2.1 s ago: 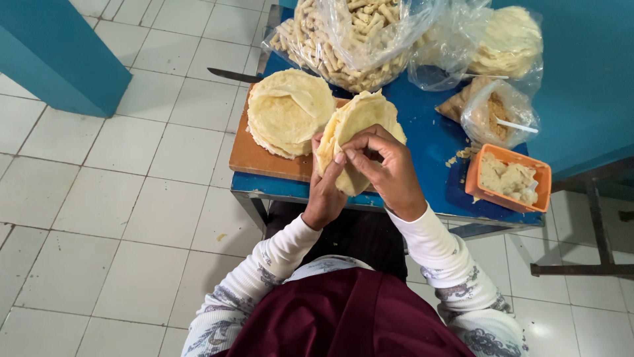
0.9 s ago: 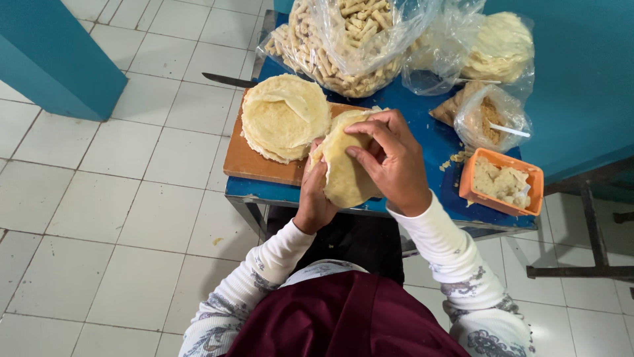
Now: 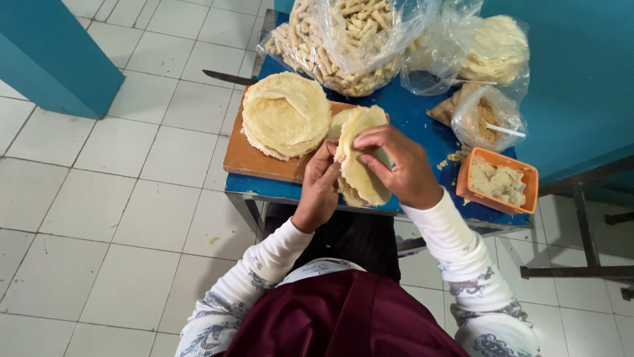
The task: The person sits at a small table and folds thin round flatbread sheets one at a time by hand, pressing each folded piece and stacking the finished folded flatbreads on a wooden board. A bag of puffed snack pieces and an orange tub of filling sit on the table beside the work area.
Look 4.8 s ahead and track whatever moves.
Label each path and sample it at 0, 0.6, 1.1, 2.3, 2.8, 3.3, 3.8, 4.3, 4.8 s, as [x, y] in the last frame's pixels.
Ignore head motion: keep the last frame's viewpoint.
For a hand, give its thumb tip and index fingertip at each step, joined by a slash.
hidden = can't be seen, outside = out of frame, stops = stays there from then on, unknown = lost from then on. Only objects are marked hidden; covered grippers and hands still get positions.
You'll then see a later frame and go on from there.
stack of thin round flatbreads: [361, 157] [360, 142] [358, 146] [342, 148] [347, 144] [344, 150] [340, 149] [344, 158] [325, 161]
torn flatbread piece: hidden hidden hidden hidden hidden hidden [367, 143] [376, 138] [357, 163]
left hand: [343, 156]/[345, 156] [355, 167]/[348, 172] [339, 153]/[340, 145] [350, 166]/[344, 163] [335, 160]/[338, 152] [341, 153]/[338, 137] [326, 150]/[325, 136] [334, 161]/[331, 151] [310, 152]/[310, 139]
right hand: [359, 159]/[360, 145] [366, 154]/[373, 149] [354, 170]/[362, 149] [377, 149]/[380, 148] [344, 153]/[365, 131] [350, 151]/[356, 132] [384, 140]/[374, 139] [373, 130]/[372, 127] [374, 145]/[359, 139]

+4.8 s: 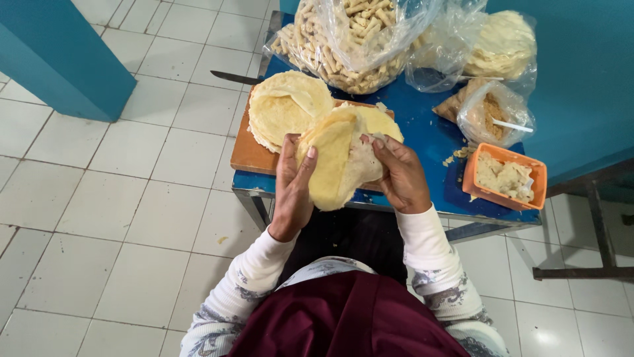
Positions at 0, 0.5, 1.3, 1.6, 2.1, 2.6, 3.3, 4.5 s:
stack of thin round flatbreads: [331, 159] [335, 159] [314, 155] [310, 149] [313, 142] [294, 170] [260, 178] [299, 178]
torn flatbread piece: [363, 161] [365, 149] [357, 167] [357, 159] [366, 155] [381, 164] [482, 66] hidden
left hand: [316, 148]/[316, 136] [326, 157]/[324, 148] [291, 143]/[287, 122] [287, 142]/[278, 117] [289, 135]/[282, 117] [263, 140]/[269, 123] [216, 159]/[224, 150] [264, 166]/[269, 144]
right hand: [379, 143]/[365, 137] [351, 141]/[360, 134] [370, 153]/[358, 142] [387, 159]/[370, 146] [392, 164]/[385, 151] [426, 152]/[419, 150] [494, 62]/[489, 58] [337, 163]/[338, 136]

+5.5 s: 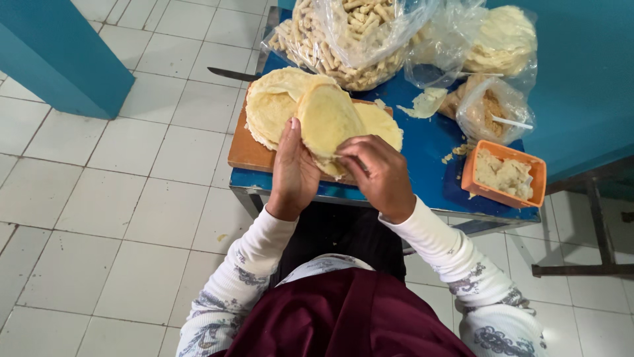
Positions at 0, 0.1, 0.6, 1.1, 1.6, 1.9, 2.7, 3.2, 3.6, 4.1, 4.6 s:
stack of thin round flatbreads: [329, 127] [330, 125] [340, 140] [335, 139] [346, 129] [348, 138] [345, 159] [281, 171] [262, 167] [306, 149] [322, 136]
thin flatbread sheet: hidden hidden [345, 127] [342, 126] [347, 119] [356, 124] [393, 127] [423, 109] [365, 139] [369, 134] [369, 134]
left hand: [291, 120]/[308, 101] [302, 127]/[314, 104] [339, 150]/[334, 117] [330, 144]/[329, 116] [345, 158]/[334, 112] [345, 156]/[341, 118] [319, 161]/[327, 134] [249, 169]/[258, 163] [228, 183]/[238, 161] [277, 165]/[288, 141] [322, 165]/[303, 138]
right hand: [339, 157]/[342, 149] [348, 148]/[349, 145] [361, 137]/[355, 140] [361, 146]/[357, 147] [355, 157]/[353, 161] [376, 130]/[377, 132] [411, 100]/[403, 96] [436, 94]/[428, 84] [364, 162]/[357, 147] [349, 159]/[349, 140] [341, 142]/[341, 136]

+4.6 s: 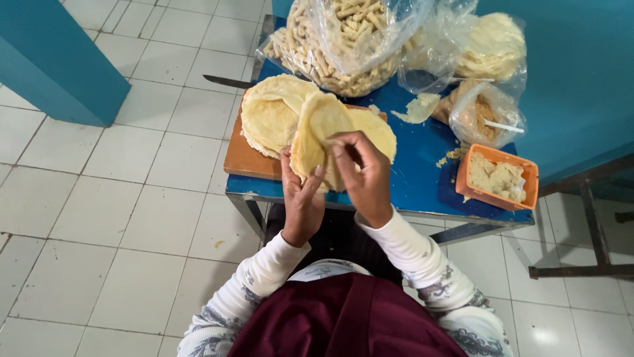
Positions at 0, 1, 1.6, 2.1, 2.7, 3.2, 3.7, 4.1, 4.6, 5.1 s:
stack of thin round flatbreads: [319, 139] [272, 161] [260, 153] [335, 131] [339, 134] [341, 143] [347, 142] [357, 133] [356, 134] [348, 126]
thin flatbread sheet: [331, 127] [432, 140] [364, 144] [393, 125] stops
left hand: [319, 168]/[299, 142] [234, 172]/[240, 146] [214, 177]/[233, 149] [313, 152]/[317, 123] [346, 165]/[322, 126] [334, 162]/[325, 127] [340, 156]/[328, 125] [332, 153]/[331, 120] [330, 152]/[335, 125] [347, 159]/[349, 126]
right hand: [338, 145]/[338, 139] [455, 129]/[447, 125] [365, 172]/[355, 158] [333, 182]/[344, 153] [342, 163]/[344, 160] [367, 145]/[366, 147] [378, 129]/[375, 132] [350, 157]/[354, 148] [350, 148]/[356, 143] [355, 138]/[362, 135]

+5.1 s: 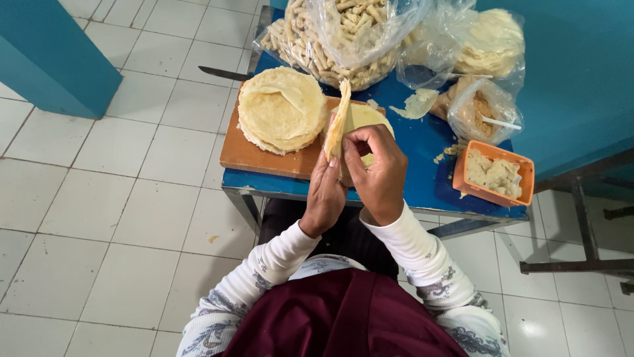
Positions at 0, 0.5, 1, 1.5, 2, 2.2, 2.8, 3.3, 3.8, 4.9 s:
stack of thin round flatbreads: [338, 127] [338, 131] [337, 141] [340, 132] [320, 140] [314, 143] [282, 162] [264, 148] [301, 135] [342, 164]
thin flatbread sheet: hidden hidden [356, 129] [356, 139] [360, 141] [361, 149] [436, 164] [377, 140] [385, 138] [385, 138]
left hand: [336, 158]/[339, 126] [332, 162]/[338, 129] [326, 160]/[322, 137] [328, 154]/[329, 145] [296, 146]/[298, 130] [285, 141]/[291, 122] [237, 157]/[255, 137] [214, 164]/[230, 137] [270, 152]/[280, 127] [348, 169]/[347, 141]
right hand: [344, 139]/[350, 137] [344, 146]/[350, 142] [373, 139]/[367, 142] [350, 133]/[358, 124] [376, 134]/[362, 122] [380, 148]/[362, 137] [466, 150]/[455, 144] [369, 171]/[359, 149] [353, 173]/[351, 142] [378, 157]/[362, 142]

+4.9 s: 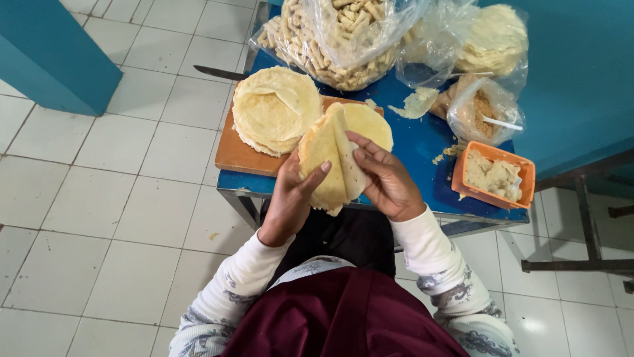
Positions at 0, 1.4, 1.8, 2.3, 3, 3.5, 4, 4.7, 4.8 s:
stack of thin round flatbreads: [324, 159] [286, 188] [257, 168] [274, 141] [323, 143] [321, 156] [269, 150] [275, 137] [290, 133]
thin flatbread sheet: [350, 157] [426, 157] [361, 135] [357, 132] [368, 127] [368, 127] [368, 127] hidden hidden
thin flatbread sheet: hidden hidden hidden hidden [336, 128] [358, 149] [389, 101] [351, 130] [351, 130]
left hand: [326, 164]/[327, 136] [257, 179]/[270, 163] [222, 182]/[239, 163] [229, 154]/[255, 133] [318, 152]/[325, 134] [309, 148]/[322, 134] [225, 151]/[248, 133] [233, 146]/[261, 124] [253, 143]/[282, 122]
right hand: [361, 152]/[347, 136] [454, 153]/[449, 143] [357, 154]/[350, 142] [341, 168]/[337, 140] [353, 138]/[350, 134] [381, 142]/[367, 133] [385, 122]/[381, 110] [344, 165]/[339, 141] [337, 162]/[336, 137]

